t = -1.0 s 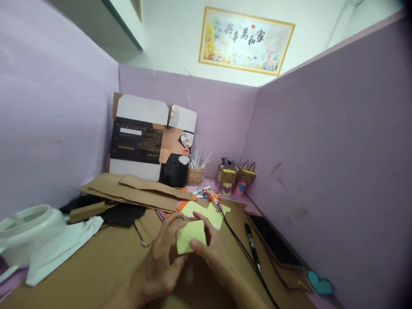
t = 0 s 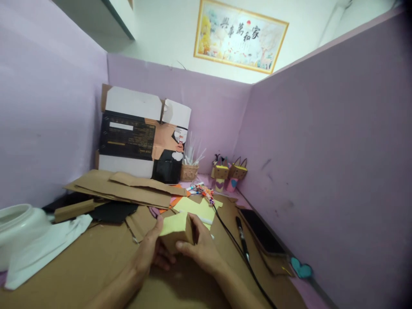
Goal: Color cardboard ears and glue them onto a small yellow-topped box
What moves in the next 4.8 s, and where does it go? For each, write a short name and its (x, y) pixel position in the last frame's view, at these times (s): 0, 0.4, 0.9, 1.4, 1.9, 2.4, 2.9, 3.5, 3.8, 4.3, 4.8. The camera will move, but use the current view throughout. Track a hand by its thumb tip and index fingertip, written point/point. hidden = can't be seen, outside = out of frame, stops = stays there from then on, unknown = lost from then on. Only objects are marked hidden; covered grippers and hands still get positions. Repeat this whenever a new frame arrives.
small yellow-topped cardboard box: (176, 233) (179, 237) (179, 242) (175, 257) (179, 252) (175, 237) (178, 232) (178, 232) (177, 233) (177, 237) (179, 239)
left hand: (163, 214)/(178, 224) (179, 232)/(176, 218) (178, 230)/(179, 222) (177, 233)/(177, 235) (176, 231)/(179, 230) (173, 228)/(172, 211) (179, 247)/(173, 215) (175, 248)/(170, 207) (175, 250)/(172, 213) (180, 258)/(176, 220) (181, 265)/(179, 218)
right hand: (178, 244)/(183, 213) (181, 238)/(179, 220) (180, 239)/(180, 224) (173, 253)/(174, 238) (173, 253)/(174, 228) (175, 260)/(179, 219) (180, 260)/(183, 219) (182, 254)/(186, 214) (182, 259)/(184, 211) (180, 266)/(184, 221) (183, 266)/(182, 222)

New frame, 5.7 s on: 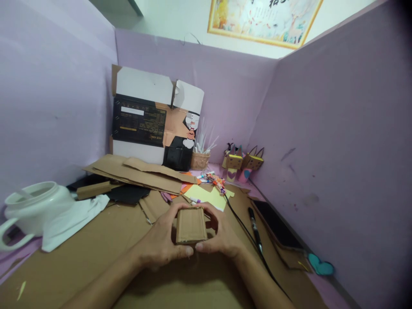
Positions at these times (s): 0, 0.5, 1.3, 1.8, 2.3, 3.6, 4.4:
small yellow-topped cardboard box: (191, 226) (191, 222) (185, 214) (188, 218) (183, 222) (183, 216) (199, 211)
scissors with red and yellow handles: hidden hidden outside outside (231, 189) (152, 191) (150, 193)
left hand: (195, 253)/(196, 211) (194, 247)/(191, 208) (190, 227)/(182, 199) (192, 231)/(186, 202) (176, 210)/(174, 193) (158, 197)/(166, 183) (161, 211)/(170, 187)
right hand: (196, 251)/(193, 210) (195, 246)/(194, 206) (253, 276)/(249, 271) outside (258, 177)/(258, 188) (183, 240)/(184, 197) (196, 230)/(200, 190)

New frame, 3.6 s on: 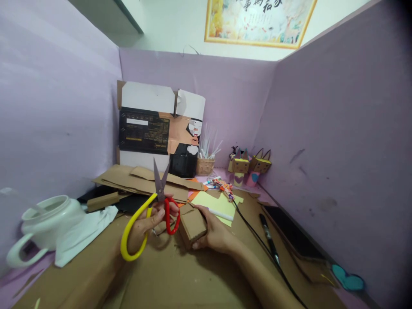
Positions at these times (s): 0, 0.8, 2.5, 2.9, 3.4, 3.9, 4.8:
small yellow-topped cardboard box: (192, 226) (208, 220) (206, 218) (205, 220) (205, 220) (204, 220) (196, 216)
scissors with red and yellow handles: (160, 203) (159, 206) hidden (179, 218) (178, 220) (177, 222) (166, 210)
left hand: (166, 208)/(174, 193) (170, 223)/(177, 197) unknown
right hand: (193, 252)/(192, 205) (207, 241)/(208, 198) (201, 230)/(212, 199) (200, 233)/(211, 198) (200, 233)/(209, 199) (200, 232)/(209, 201) (190, 252)/(205, 207)

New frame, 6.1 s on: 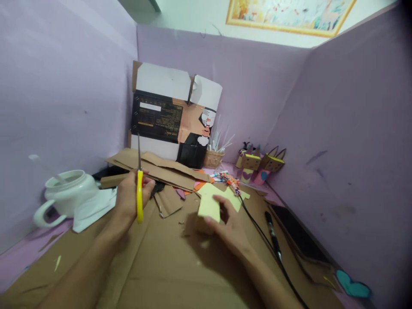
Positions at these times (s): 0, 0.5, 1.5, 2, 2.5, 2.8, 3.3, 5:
small yellow-topped cardboard box: (208, 213) (204, 221) (204, 221) (204, 221) (201, 197) (212, 181) stops
scissors with red and yellow handles: (140, 175) (143, 178) (136, 179) (144, 179) (154, 183) (179, 189) (194, 195) (200, 201)
small purple cardboard piece: (181, 194) (181, 194) (179, 186) (178, 182) (207, 211) (211, 208) (203, 214) (211, 212)
left hand: (153, 181)/(148, 174) (151, 188)/(148, 185) (149, 189)/(148, 187) (153, 191)/(151, 188) (159, 188)/(158, 185) (190, 200)/(185, 195) (202, 212)/(196, 202) (210, 212)/(201, 202)
right hand: (208, 215)/(215, 196) (185, 194)/(189, 195) (176, 199)/(178, 198) (182, 189)/(184, 192) (208, 228)/(205, 228) (214, 214)/(212, 219) (211, 222)/(204, 214) (221, 213)/(219, 214)

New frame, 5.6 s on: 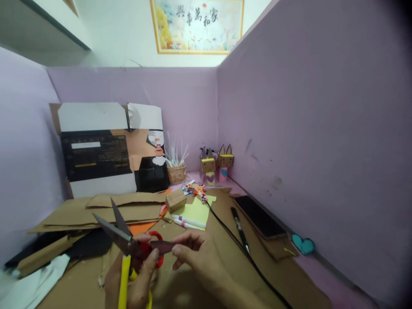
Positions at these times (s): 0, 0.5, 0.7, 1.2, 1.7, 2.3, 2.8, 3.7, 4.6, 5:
scissors with red and yellow handles: (131, 249) (130, 248) (143, 246) (143, 258) (116, 276) (116, 276) (116, 276) hidden (150, 241) (156, 242)
small purple cardboard piece: (164, 247) (164, 249) (167, 252) (179, 236) (166, 255) (167, 256) (163, 254) (176, 236) hidden hidden
left hand: (158, 247)/(147, 239) (157, 250)/(148, 240) (165, 251)/(158, 242) (141, 273)/(146, 252) (167, 261)/(173, 240) (168, 256)/(171, 252) (164, 247)/(162, 248) unknown
right hand: (170, 249)/(173, 246) (168, 256)/(174, 252) (166, 263)/(168, 253) (175, 243)/(178, 239) (165, 265)/(167, 258) (163, 269)/(170, 265) (166, 253)/(168, 270) (175, 243)/(179, 248) (163, 251)/(159, 261) (172, 246)/(169, 259)

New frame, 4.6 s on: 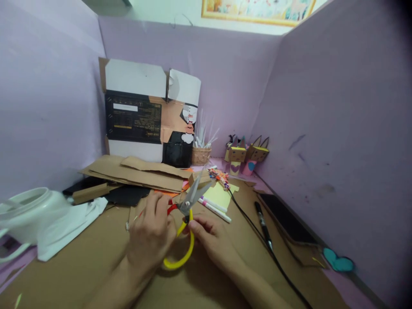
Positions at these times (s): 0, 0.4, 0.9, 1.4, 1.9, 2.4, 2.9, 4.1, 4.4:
scissors with red and yellow handles: (185, 207) (193, 210) (183, 212) (172, 209) (180, 212) (182, 217) (183, 218) (181, 218) (184, 220)
left hand: (164, 214)/(170, 199) (182, 212)/(179, 206) (187, 212)/(180, 226) (178, 205)/(174, 218) (181, 211)/(175, 224) (183, 217)/(180, 226) (183, 218)/(181, 227) (186, 214)/(179, 228) (191, 221)/(179, 234)
right hand: (192, 220)/(186, 227) (201, 218)/(196, 228) (200, 218)/(197, 234) (195, 219)/(196, 236) (199, 216)/(191, 210) (200, 218)/(194, 224) (205, 222)/(200, 229) (192, 212)/(194, 230) (195, 214)/(200, 227)

